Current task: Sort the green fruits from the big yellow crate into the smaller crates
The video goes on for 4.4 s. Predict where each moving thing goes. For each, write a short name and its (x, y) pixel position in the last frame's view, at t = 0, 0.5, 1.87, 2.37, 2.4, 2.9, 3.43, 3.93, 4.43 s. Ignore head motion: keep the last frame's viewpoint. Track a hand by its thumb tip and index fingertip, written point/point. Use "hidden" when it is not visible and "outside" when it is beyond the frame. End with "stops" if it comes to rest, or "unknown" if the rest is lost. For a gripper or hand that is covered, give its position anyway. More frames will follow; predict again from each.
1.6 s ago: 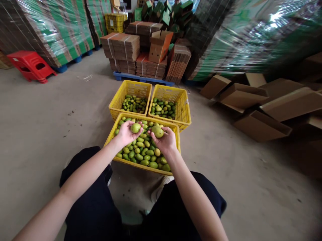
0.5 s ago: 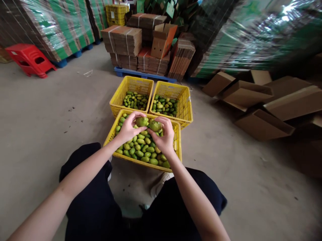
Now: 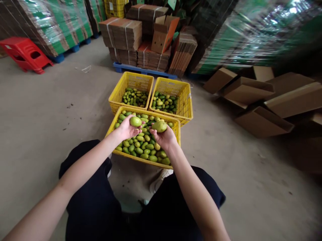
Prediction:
large olive-green mango: (159, 126) (161, 126) (168, 145) (154, 154) (156, 145) hidden hidden hidden hidden
pale yellow mango: hidden hidden hidden hidden hidden hidden hidden (146, 131) (126, 116)
left hand: (135, 116)/(145, 121) (138, 116)/(143, 116) (113, 106)/(117, 106) (125, 122)/(125, 120) (124, 120)/(126, 119) (124, 119)/(126, 114) (126, 127)/(129, 124) (153, 136)/(152, 130) (123, 111)/(129, 111)
right hand: (159, 122)/(154, 121) (163, 121)/(157, 120) (167, 137)/(164, 134) (148, 149)/(147, 149) (151, 140)/(151, 141) (162, 151)/(160, 142) (155, 147)/(155, 143) (154, 132)/(151, 133) (162, 146)/(163, 143)

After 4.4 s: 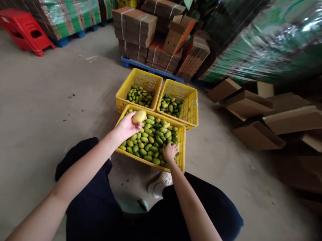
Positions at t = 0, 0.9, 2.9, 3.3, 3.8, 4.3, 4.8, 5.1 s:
pale yellow mango: (139, 117) (154, 114) (164, 119) (165, 119) (168, 122) (158, 111) (151, 120) (152, 122)
large pointed green mango: hidden (175, 129) (176, 123) (180, 124) (179, 127) (180, 128) (174, 129) (176, 131)
left hand: (136, 111)/(143, 112) (156, 115)/(157, 110) (169, 131)/(166, 113) (169, 129)/(168, 111) (168, 129)/(172, 115) (158, 108)/(159, 107) (152, 107)/(157, 113) (154, 110)/(158, 114)
right hand: (165, 149)/(166, 146) (173, 127)/(168, 123) (170, 129)/(173, 114) (172, 131)/(177, 114) (171, 132)/(178, 120) (179, 120)/(180, 121) (179, 115)/(173, 120) (177, 118)/(176, 121)

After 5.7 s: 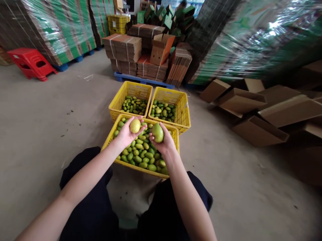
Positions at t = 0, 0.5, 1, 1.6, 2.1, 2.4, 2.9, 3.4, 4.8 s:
pale yellow mango: (135, 126) (129, 123) (129, 123) (137, 126) (142, 121) (145, 125) (140, 127) (139, 128) (140, 124)
large pointed green mango: (157, 133) (171, 132) (182, 135) (174, 131) (156, 128) (158, 129) (157, 131) (160, 134) (159, 131)
left hand: (134, 117)/(141, 116) (130, 117)/(136, 117) (130, 116)/(134, 117) (136, 121)/(147, 121) (143, 124)/(139, 115) (148, 133)/(146, 121) (141, 118)/(146, 121) (138, 125)/(147, 127) (138, 117)/(147, 114)
right hand: (158, 123)/(155, 126) (173, 123)/(167, 123) (190, 128)/(184, 128) (184, 119)/(170, 124) (152, 130)/(158, 122) (152, 133)/(159, 124) (158, 124)/(158, 126) (159, 128)/(154, 131) (159, 123)/(158, 122)

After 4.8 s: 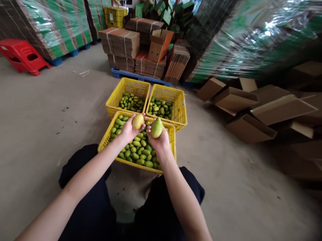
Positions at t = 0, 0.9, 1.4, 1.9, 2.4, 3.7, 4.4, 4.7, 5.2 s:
pale yellow mango: (138, 121) (139, 118) (141, 120) (139, 122) (129, 124) hidden hidden hidden hidden
large pointed green mango: (156, 128) (151, 121) (154, 122) (163, 123) (171, 130) (166, 144) hidden hidden hidden
left hand: (136, 114)/(144, 111) (135, 111)/(140, 103) (138, 111)/(142, 102) (139, 115)/(143, 103) (132, 118)/(139, 116) (115, 156)/(115, 151) (113, 158)/(115, 151) (115, 155)/(116, 149) (118, 156)/(118, 152)
right hand: (157, 120)/(156, 119) (158, 117)/(155, 110) (160, 117)/(158, 111) (169, 117)/(168, 108) (173, 124)/(169, 115) (160, 125)/(161, 123) (150, 136)/(154, 132) (150, 133)/(157, 130) (148, 135)/(153, 131)

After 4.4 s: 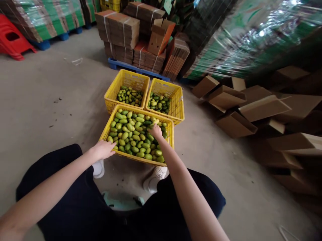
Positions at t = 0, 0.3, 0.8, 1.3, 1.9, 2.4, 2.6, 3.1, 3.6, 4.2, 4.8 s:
small oval green mango: hidden hidden hidden (169, 127) (176, 132) (166, 124) (168, 121) (165, 119) (163, 122) (157, 126) (154, 125)
plump speckled green mango: hidden hidden hidden hidden hidden (149, 119) (154, 115) (151, 117) (151, 117) (163, 120) (168, 123)
left hand: (114, 151)/(116, 144) (117, 148)/(117, 143) (120, 149)/(119, 145) (119, 137)/(122, 136) (128, 122)/(124, 122) (151, 126)/(150, 113) (155, 123)/(155, 110) (158, 122)/(154, 113) (156, 117)/(155, 106) (156, 118)/(159, 115) (158, 131)/(157, 120)
right hand: (149, 130)/(154, 126) (150, 127)/(156, 124) (148, 129)/(153, 125) (174, 123)/(168, 121) (179, 127)/(166, 123) (163, 128)/(165, 118) (165, 125)/(169, 116) (164, 121)/(167, 111) (165, 122)/(167, 117) (163, 117)/(155, 117) (174, 115)/(159, 119)

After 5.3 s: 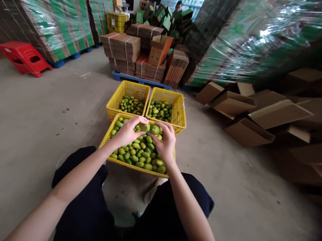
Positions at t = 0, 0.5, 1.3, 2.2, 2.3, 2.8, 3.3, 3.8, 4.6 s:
small oval green mango: (144, 127) (141, 125) (135, 125) (138, 128) (135, 130) (136, 130) (134, 129) (137, 125) (146, 123)
plump speckled green mango: (155, 129) (152, 134) (156, 139) (155, 137) (155, 139) (155, 141) (155, 138) (158, 130) (159, 127)
left hand: (147, 132)/(147, 125) (141, 121)/(142, 122) (137, 116)/(143, 119) (137, 120)/(143, 122) (138, 120)/(143, 123) (137, 123)/(141, 125) (138, 124)/(140, 126) (134, 122)/(139, 121) (148, 120)/(148, 115)
right hand: (150, 132)/(154, 124) (156, 125)/(152, 128) (156, 125)/(153, 131) (156, 127)/(152, 129) (155, 126)/(151, 130) (153, 130)/(153, 131) (155, 129)/(154, 131) (159, 122)/(159, 124) (160, 124)/(160, 122)

